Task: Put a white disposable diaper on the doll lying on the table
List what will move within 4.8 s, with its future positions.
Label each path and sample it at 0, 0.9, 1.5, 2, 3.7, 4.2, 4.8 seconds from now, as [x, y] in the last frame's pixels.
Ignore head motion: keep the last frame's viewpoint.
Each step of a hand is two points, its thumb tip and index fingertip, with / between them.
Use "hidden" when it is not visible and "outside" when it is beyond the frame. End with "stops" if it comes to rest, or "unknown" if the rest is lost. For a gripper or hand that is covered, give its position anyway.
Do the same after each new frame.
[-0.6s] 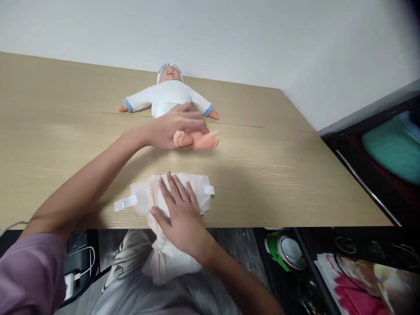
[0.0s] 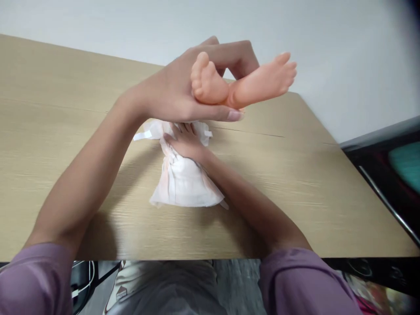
baby doll in white outfit: [226, 89] [193, 104] [187, 108] [185, 108] [183, 113] stops
white disposable diaper: [184, 168] [183, 163] [183, 163] [183, 163] [182, 124] [181, 129] [179, 136]
left hand: [241, 121]/[247, 94] [215, 168]/[220, 154] [156, 167]/[173, 163] [148, 162]/[170, 163] [171, 94]/[168, 112] [180, 97]/[177, 93] [210, 134]/[205, 118]

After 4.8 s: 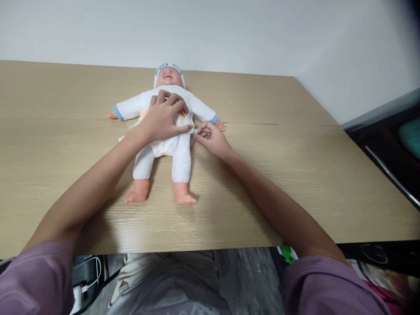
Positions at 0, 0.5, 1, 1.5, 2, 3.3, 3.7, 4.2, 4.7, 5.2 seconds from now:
white disposable diaper: [165, 136] [165, 137] [166, 138] [166, 136] [165, 137] [164, 136] [163, 136] [154, 135] [163, 133] [164, 133]
left hand: [194, 130]/[188, 115] [193, 130]/[189, 115] [191, 130]/[189, 115] [192, 135]/[190, 108] [191, 134]/[189, 101] [152, 101]/[152, 115] [152, 109]/[148, 113] [144, 128]/[147, 129] [163, 154]/[152, 150] [159, 151]/[155, 151]
right hand: [190, 135]/[199, 133] [188, 140]/[192, 131] [190, 130]/[197, 134] [189, 106]/[201, 120] [181, 122]/[178, 116] [143, 115]/[144, 99] [152, 112]/[148, 97] [158, 141]/[159, 139] [175, 155]/[178, 151] [168, 158]/[172, 152]

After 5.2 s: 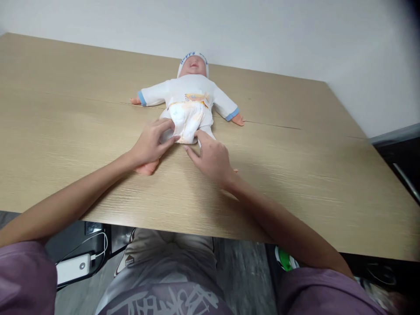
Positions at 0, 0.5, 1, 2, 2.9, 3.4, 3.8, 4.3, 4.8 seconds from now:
left hand: [180, 137]/[175, 138] [179, 139]/[165, 123] [182, 134]/[178, 133] [168, 115]/[170, 130] [181, 145]/[179, 133] [179, 143]/[178, 134] unknown
right hand: [186, 147]/[190, 141] [194, 140]/[204, 134] [186, 137]/[200, 146] [197, 119]/[190, 133] [187, 137]/[195, 143] [183, 146]/[198, 147] [183, 143]/[192, 142] [184, 147]/[198, 146] [183, 145]/[192, 143]

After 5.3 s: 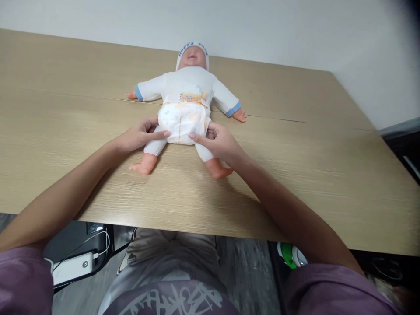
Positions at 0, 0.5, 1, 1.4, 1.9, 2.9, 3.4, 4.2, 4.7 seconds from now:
baby doll in white outfit: [187, 97] [187, 97] [187, 97] [187, 97] [190, 98] [185, 300] outside outside outside
white disposable diaper: [184, 122] [184, 121] [184, 121] [183, 122] [193, 126] [221, 304] outside outside outside
left hand: [173, 134]/[177, 129] [164, 127]/[164, 124] [163, 109]/[159, 113] [166, 100]/[158, 87] [168, 97]/[158, 105] unknown
right hand: [186, 135]/[189, 129] [205, 124]/[207, 128] [209, 117]/[212, 122] [219, 103]/[225, 94] [214, 96]/[217, 101] [206, 254]/[204, 242] [214, 284]/[210, 275] [230, 259]/[226, 248] [226, 302]/[232, 294]

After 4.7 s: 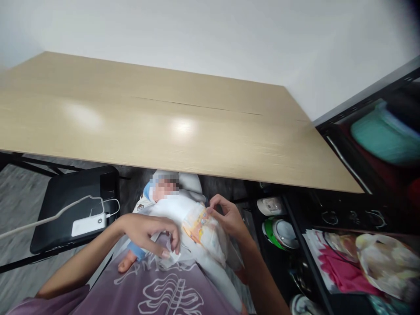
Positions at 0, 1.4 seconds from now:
left hand: [166, 268]/[173, 253] [211, 185]/[207, 193]
right hand: [205, 206]/[211, 210] [193, 213]/[199, 215]

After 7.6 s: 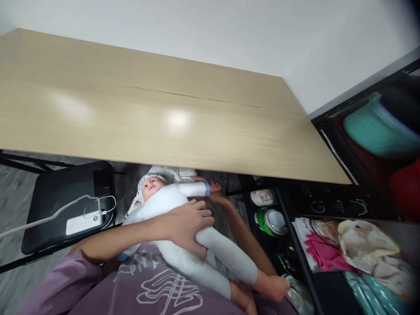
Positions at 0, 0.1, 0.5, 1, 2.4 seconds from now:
baby doll in white outfit: [174, 214] [175, 214] [174, 214] [170, 215] [193, 149]
left hand: [207, 257]/[204, 233] [206, 257]/[204, 233] [205, 255]/[203, 233] [201, 250]/[204, 229] [168, 133]/[160, 129]

